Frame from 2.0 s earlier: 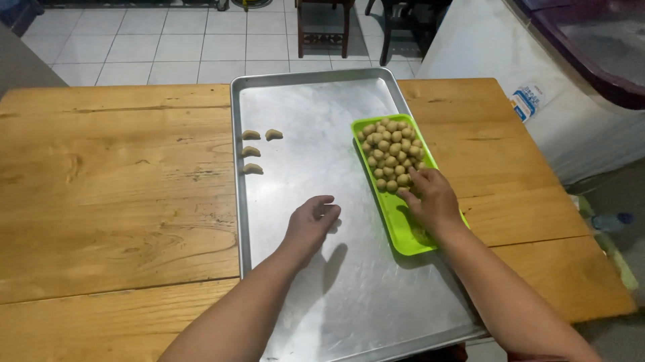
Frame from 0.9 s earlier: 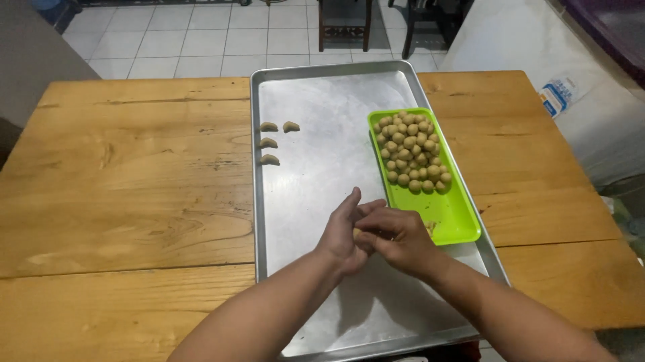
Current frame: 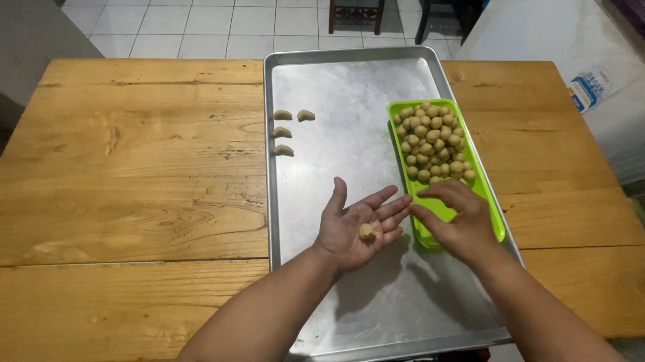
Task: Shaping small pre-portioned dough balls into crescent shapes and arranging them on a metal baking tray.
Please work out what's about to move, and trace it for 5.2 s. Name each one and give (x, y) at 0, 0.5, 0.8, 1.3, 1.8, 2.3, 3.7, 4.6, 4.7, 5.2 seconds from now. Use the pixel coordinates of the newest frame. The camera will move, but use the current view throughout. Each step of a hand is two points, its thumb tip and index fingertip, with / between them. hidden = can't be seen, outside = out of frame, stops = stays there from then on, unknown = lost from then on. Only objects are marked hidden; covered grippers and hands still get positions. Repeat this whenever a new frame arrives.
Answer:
left hand: (331, 179)/(397, 189) (340, 215)/(380, 173) (328, 212)/(380, 167) (327, 258)/(367, 196) (317, 183)/(388, 171) (320, 180)/(391, 174) (333, 200)/(388, 174) (332, 266)/(368, 178) (319, 253)/(367, 191) (329, 189)/(387, 181)
right hand: (410, 216)/(417, 197) (339, 283)/(352, 200) (350, 235)/(376, 165) (345, 274)/(373, 187) (352, 243)/(375, 170) (341, 246)/(369, 175) (352, 237)/(395, 154) (341, 272)/(368, 185) (336, 292)/(355, 200) (347, 243)/(378, 170)

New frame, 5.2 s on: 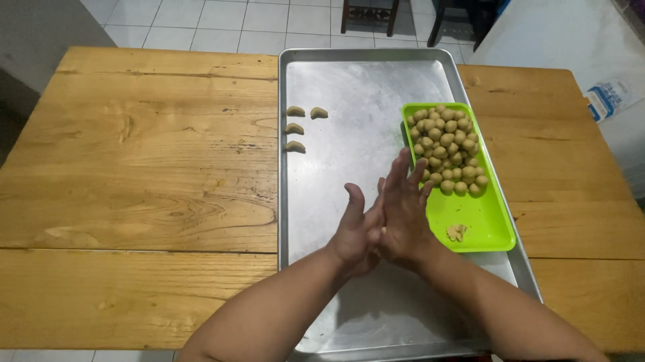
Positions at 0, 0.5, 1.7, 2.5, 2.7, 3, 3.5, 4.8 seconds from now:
small tan dough piece: hidden hidden hidden (368, 223) (366, 223) (367, 206) (369, 183) (342, 112)
left hand: (342, 185)/(400, 179) (332, 187)/(401, 158) (342, 237)/(386, 161) (319, 178)/(374, 171) (321, 177)/(364, 172) (376, 182)/(377, 162) (343, 169)/(343, 174) (382, 188)/(380, 186)
right hand: (357, 240)/(392, 168) (354, 231)/(389, 163) (355, 288)/(373, 190) (369, 241)/(379, 195) (363, 234)/(364, 216) (377, 226)/(372, 220) (372, 188)/(372, 174) (383, 127)/(383, 112)

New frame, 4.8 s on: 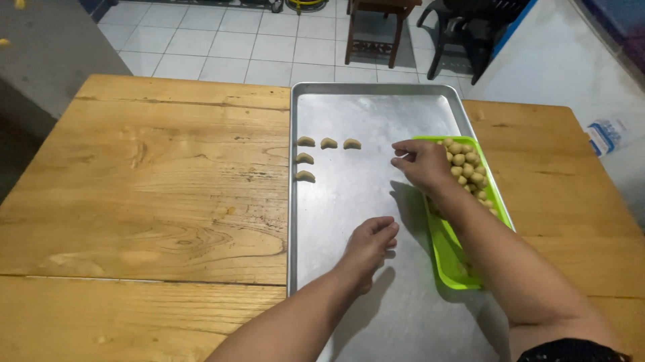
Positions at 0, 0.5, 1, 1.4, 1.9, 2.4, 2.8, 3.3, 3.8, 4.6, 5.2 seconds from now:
small tan dough piece: hidden hidden (389, 247) hidden hidden hidden hidden (395, 270) (393, 269) (391, 269) (390, 264)
clump of dough scraps: (477, 271) (477, 271) (477, 271) (477, 271) (477, 271) (477, 271) (477, 271) (477, 271) (477, 271) (472, 266) (453, 252)
left hand: (396, 223)/(392, 220) (412, 234)/(402, 227) (376, 209)/(396, 217) (350, 213)/(400, 209) (359, 247)/(414, 195) (362, 247)/(406, 215) (363, 216)/(432, 220) (345, 211)/(423, 223) (377, 219)/(404, 231) (410, 234)/(410, 228) (386, 217)/(416, 224)
right hand: (393, 161)/(393, 146) (447, 218)/(445, 206) (388, 253)/(390, 237) (363, 291)/(364, 216) (370, 267)/(406, 203) (348, 338)/(381, 231) (351, 333)/(381, 235) (444, 250)/(420, 182) (392, 276)/(384, 270) (467, 269)/(473, 253) (455, 254)/(446, 244)

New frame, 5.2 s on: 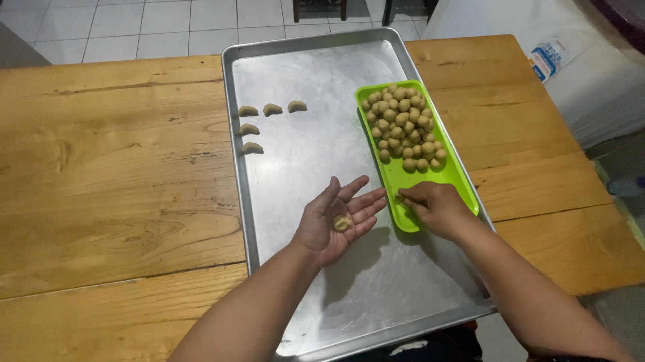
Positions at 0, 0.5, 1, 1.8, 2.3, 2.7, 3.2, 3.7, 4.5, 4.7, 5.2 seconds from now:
small tan dough piece: (342, 222) (342, 222) hidden hidden hidden (351, 236) hidden hidden hidden (340, 227) (338, 228)
clump of dough scraps: (402, 199) (399, 212) (399, 212) (399, 212) (399, 212) (399, 212) (399, 212) (399, 212) (399, 212) hidden hidden
left hand: (333, 176)/(367, 179) (315, 174)/(365, 174) (295, 195)/(355, 156) (301, 291)/(342, 175) (306, 187)/(356, 174) (303, 185)/(359, 170) (303, 215)/(353, 163) (306, 193)/(346, 175) (298, 184)/(362, 163) (284, 181)/(351, 166) (313, 177)/(320, 152)
right hand: (409, 201)/(401, 193) (392, 205)/(409, 186) (327, 223)/(345, 158) (324, 292)/(342, 195) (336, 279)/(349, 189) (329, 259)/(356, 170) (327, 228)/(363, 156) (328, 295)/(342, 191) (331, 257)/(348, 162) (370, 226)/(353, 148) (342, 230)/(336, 220)

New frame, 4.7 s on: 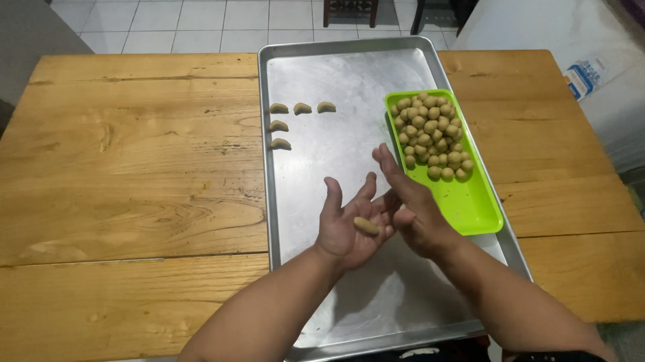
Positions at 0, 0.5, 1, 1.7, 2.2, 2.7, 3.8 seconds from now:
small tan dough piece: (366, 226) (366, 225) (333, 172) (306, 129) stops
small tan dough piece: (410, 161) (410, 161) (410, 161) hidden hidden hidden (350, 212)
left hand: (315, 177)/(379, 168) (348, 174)/(350, 153) (361, 182)/(345, 156) (357, 220)/(343, 209) (367, 229)/(351, 213) (371, 233)/(358, 214) (329, 174)/(375, 182)
right hand: (399, 226)/(384, 151) (368, 229)/(362, 219) (366, 210)/(365, 214) (309, 131)/(309, 123) (303, 131)/(304, 128) (377, 152)/(373, 142) (355, 216)/(349, 196)

